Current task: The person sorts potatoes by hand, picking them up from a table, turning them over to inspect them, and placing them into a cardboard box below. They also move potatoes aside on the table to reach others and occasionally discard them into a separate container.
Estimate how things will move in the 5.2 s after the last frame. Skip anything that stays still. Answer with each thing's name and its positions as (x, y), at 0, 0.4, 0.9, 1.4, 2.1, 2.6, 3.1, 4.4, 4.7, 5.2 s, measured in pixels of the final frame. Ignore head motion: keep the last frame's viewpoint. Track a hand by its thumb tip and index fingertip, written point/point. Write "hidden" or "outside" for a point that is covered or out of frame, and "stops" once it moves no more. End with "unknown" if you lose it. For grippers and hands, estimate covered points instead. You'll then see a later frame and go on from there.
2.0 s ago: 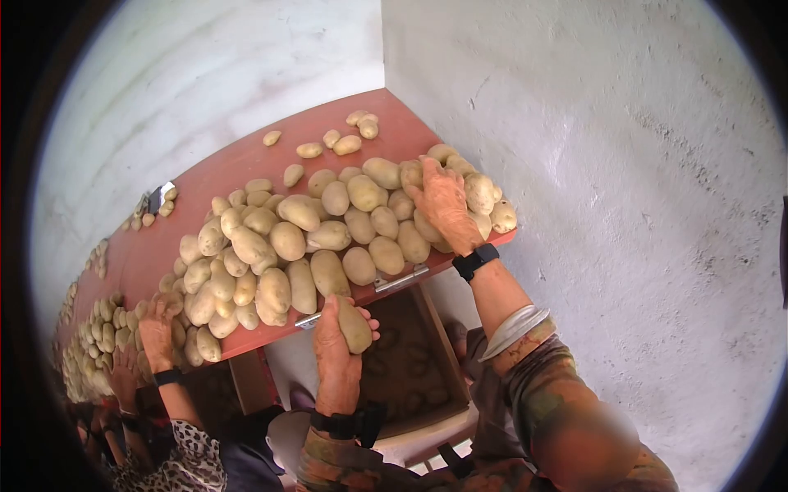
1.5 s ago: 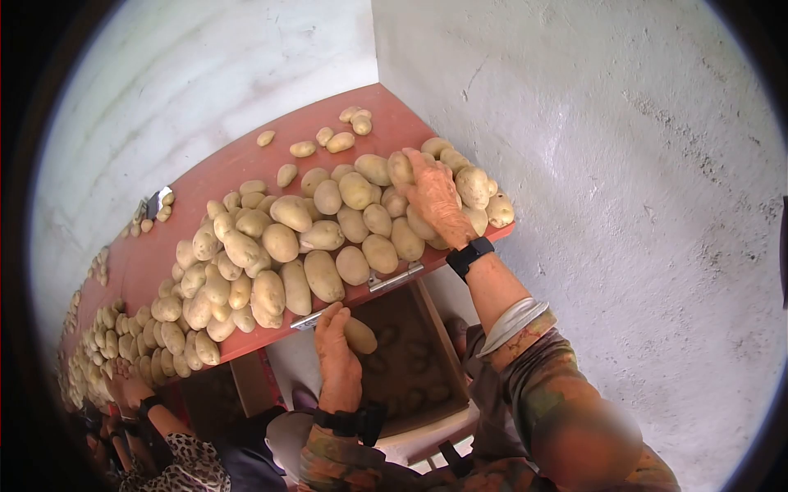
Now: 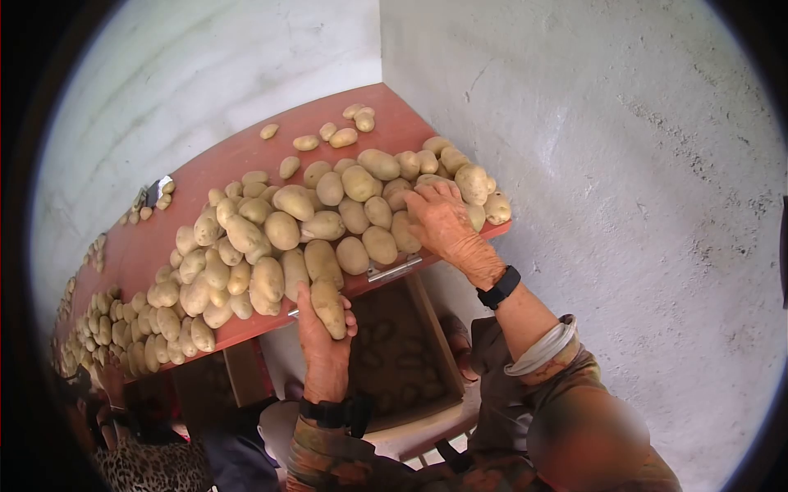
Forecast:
long yellowish potato: (327, 307) (343, 306) (356, 312) hidden hidden hidden hidden hidden hidden hidden
small oval brown potato: hidden hidden hidden hidden (343, 318) (342, 330) (351, 332) hidden hidden hidden
large yellow potato: (358, 183) (358, 183) (358, 183) (358, 183) (358, 183) (358, 183) (356, 181) (349, 167) (257, 237) (266, 307)
left hand: (296, 283)/(331, 287) (311, 283)/(347, 286) (335, 293)/(341, 289) (330, 281)/(355, 277) (323, 289)/(336, 289) (327, 302)/(334, 301) (337, 311)/(333, 306) (291, 288)/(302, 281) (238, 285)/(265, 263) (222, 293)/(255, 279)
right hand: (418, 220)/(410, 201) (427, 223)/(414, 201) (427, 224)/(416, 204) (384, 256)/(369, 220) (352, 243)/(354, 226) (351, 189)/(354, 154) (356, 195)/(355, 173) (336, 183)/(335, 153) (263, 258)/(241, 223) (287, 219)/(287, 203)

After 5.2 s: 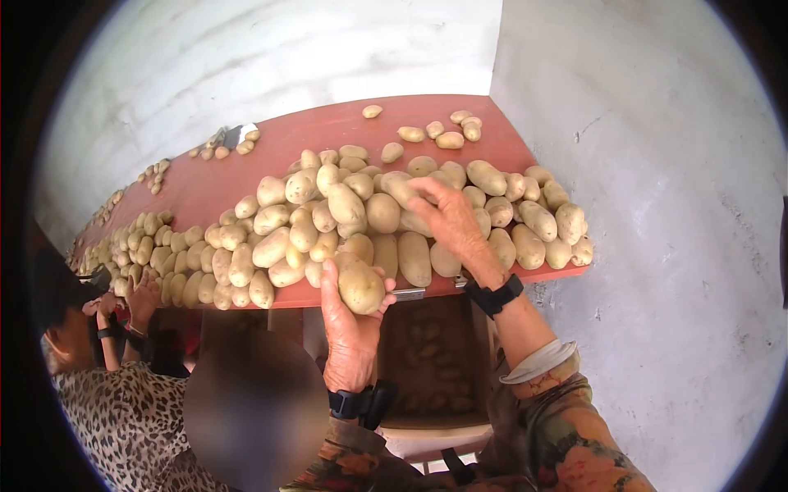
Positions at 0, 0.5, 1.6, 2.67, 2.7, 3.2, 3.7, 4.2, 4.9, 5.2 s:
large yellow potato: (359, 285) (379, 291) (360, 306) (320, 313) (320, 315) (336, 326) (404, 365) hidden hidden hidden
potato with a dark blemish: hidden (438, 186) (451, 151) (432, 165) (432, 164) (432, 168) (435, 166) (397, 213) (387, 296) (404, 307)
left hand: (322, 259)/(358, 255) (344, 262)/(380, 269) (330, 267)/(367, 264) (275, 277)/(305, 270) (274, 276)/(304, 269) (293, 286)/(322, 290) (440, 346)/(439, 348) (340, 256)/(381, 259) (362, 267)/(379, 265) (384, 274)/(399, 280)
right hand: (410, 206)/(410, 189) (434, 199)/(440, 182) (478, 152)/(472, 146) (460, 160)/(450, 157) (460, 160)/(450, 157) (461, 162)/(449, 156) (465, 158)/(454, 155) (427, 185)/(406, 173) (436, 171)/(433, 167) (399, 201)/(392, 181)

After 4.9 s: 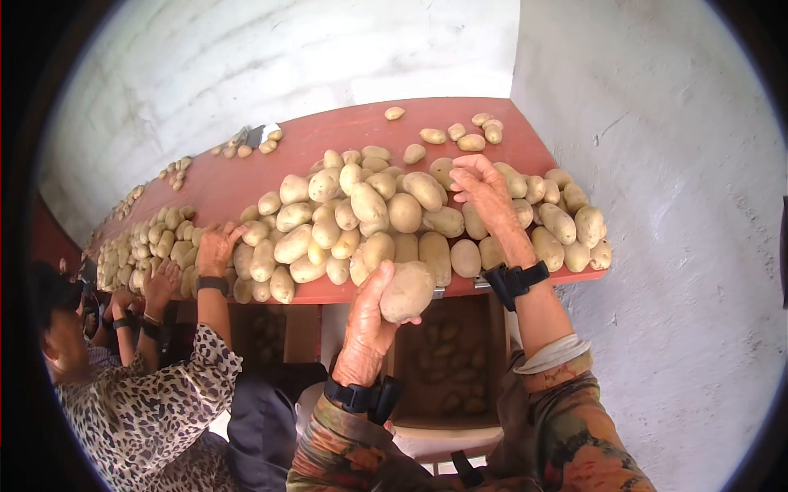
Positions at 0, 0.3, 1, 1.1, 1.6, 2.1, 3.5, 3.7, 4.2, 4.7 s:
potato with a dark blemish: (406, 292) (423, 303) (429, 318) (437, 327) hidden hidden hidden hidden hidden hidden
large lumpy potato: (424, 189) (424, 189) (446, 180) (451, 174) (445, 160) (377, 268) hidden hidden hidden hidden
slim tan potato: hidden hidden (409, 186) (409, 186) (409, 186) (409, 186) (386, 198) (356, 226) (357, 299) (388, 316)
left hand: (383, 262)/(400, 262) (405, 270)/(418, 277) (422, 278)/(427, 288) (442, 297)/(440, 306) (406, 266)/(417, 266) (351, 254)/(384, 248) (416, 300)/(417, 295) (336, 268)/(360, 259) (336, 275)/(349, 271) (390, 298)/(396, 295)
right hand: (457, 171)/(454, 167) (421, 201)/(414, 181) (456, 181)/(458, 168) (466, 175)/(466, 163) (484, 154)/(470, 143) (379, 226)/(379, 233) (387, 217)/(386, 196) (366, 231)/(361, 209) (377, 219)/(369, 197) (386, 227)/(374, 205)

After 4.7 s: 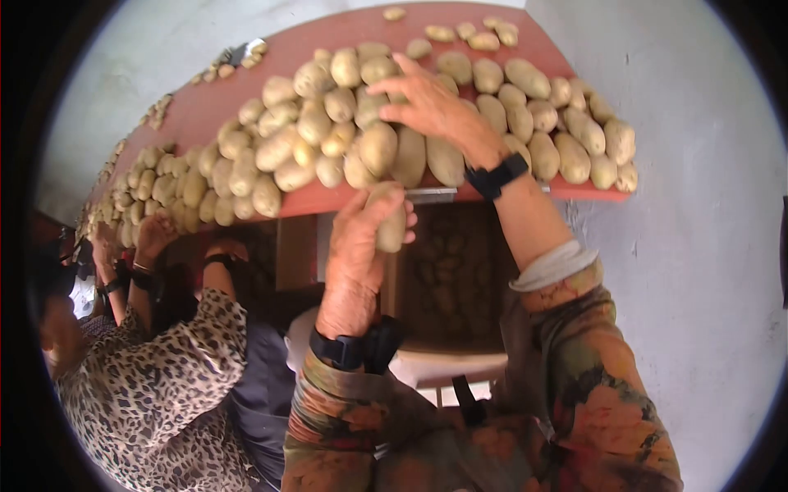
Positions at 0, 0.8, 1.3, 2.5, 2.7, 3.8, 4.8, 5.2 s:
slim tan potato: (389, 218) (456, 255) hidden hidden hidden hidden hidden hidden
oblong pale potato: (379, 70) hidden hidden (362, 203) (382, 211) (423, 238) hidden hidden
plump round potato: (410, 99) (410, 99) (410, 99) (410, 99) (410, 99) (412, 79) (488, 76) (429, 134)
left hand: (393, 189)/(400, 187) (513, 245)/(502, 242) (431, 179)/(436, 186) (336, 160)/(354, 167) (372, 167)/(382, 175) (452, 214)/(445, 210) (445, 184)/(452, 188) (377, 160)/(411, 160)
right hand: (387, 114)/(372, 90) (425, 94)/(418, 88) (428, 58)/(409, 36) (458, 84)/(452, 74) (449, 91)/(446, 74) (413, 104)/(418, 59) (499, 36)/(481, 46) (426, 86)/(410, 98)

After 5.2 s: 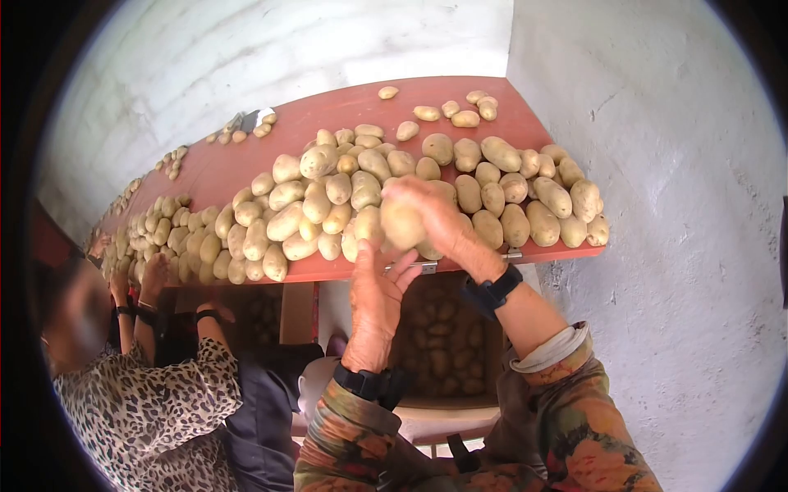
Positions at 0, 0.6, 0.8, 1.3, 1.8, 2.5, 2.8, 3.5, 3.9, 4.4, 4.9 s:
plump round potato: (403, 221) (374, 285) (380, 287) (407, 308) (437, 354) hidden hidden hidden hidden hidden hidden
small pale oval potato: (397, 192) (397, 192) (397, 192) (400, 189) (415, 166) (416, 288) (443, 346) hidden hidden hidden hidden
oval golden potato: (368, 226) (368, 226) (368, 226) (368, 226) (368, 226) (368, 226) (368, 226) (368, 226) (377, 228) (394, 233) (431, 274)
left hand: (364, 241)/(393, 241) (340, 254)/(372, 259) (352, 252)/(380, 259) (395, 267)/(408, 274) (389, 267)/(403, 272) (357, 254)/(373, 254) (336, 255)/(353, 251) (340, 261)/(352, 256) (339, 249)/(356, 246) (364, 259)/(383, 249) (341, 243)/(365, 239)
right hand: (400, 181)/(390, 190) (410, 193)/(407, 175) (403, 202)/(391, 179) (405, 201)/(397, 176) (416, 153)/(401, 151) (409, 296)/(414, 292) (444, 324)/(440, 308) (401, 257)/(405, 225) (385, 248)/(387, 216) (383, 268)/(381, 227) (397, 273)/(403, 266)

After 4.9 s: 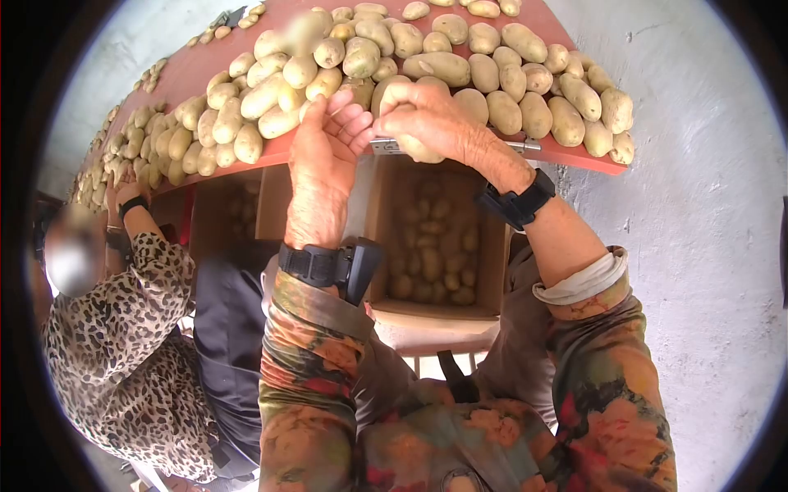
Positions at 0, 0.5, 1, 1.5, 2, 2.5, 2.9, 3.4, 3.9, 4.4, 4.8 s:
large long greenish-tan potato: (361, 58) (361, 58) (361, 58) (361, 58) (348, 61) (383, 62) (399, 72) (355, 124) (373, 135) (375, 175) hidden
left hand: (318, 97)/(347, 96) (305, 105)/(333, 100) (313, 108)/(340, 105) (299, 108)/(326, 100) (263, 121)/(286, 112) (286, 111)/(310, 105) (315, 96)/(338, 104) (296, 80)/(324, 85) (344, 70)/(367, 88) (387, 95)/(387, 120) (339, 87)/(351, 103)
right hand: (382, 127)/(389, 124) (383, 134)/(393, 137) (378, 70)/(382, 50) (354, 72)/(352, 34) (324, 82)/(317, 43) (373, 54)/(375, 35) (394, 60)/(391, 43) (384, 45)/(371, 35) (390, 73)/(383, 55) (363, 92)/(349, 72) (363, 85)/(352, 69)

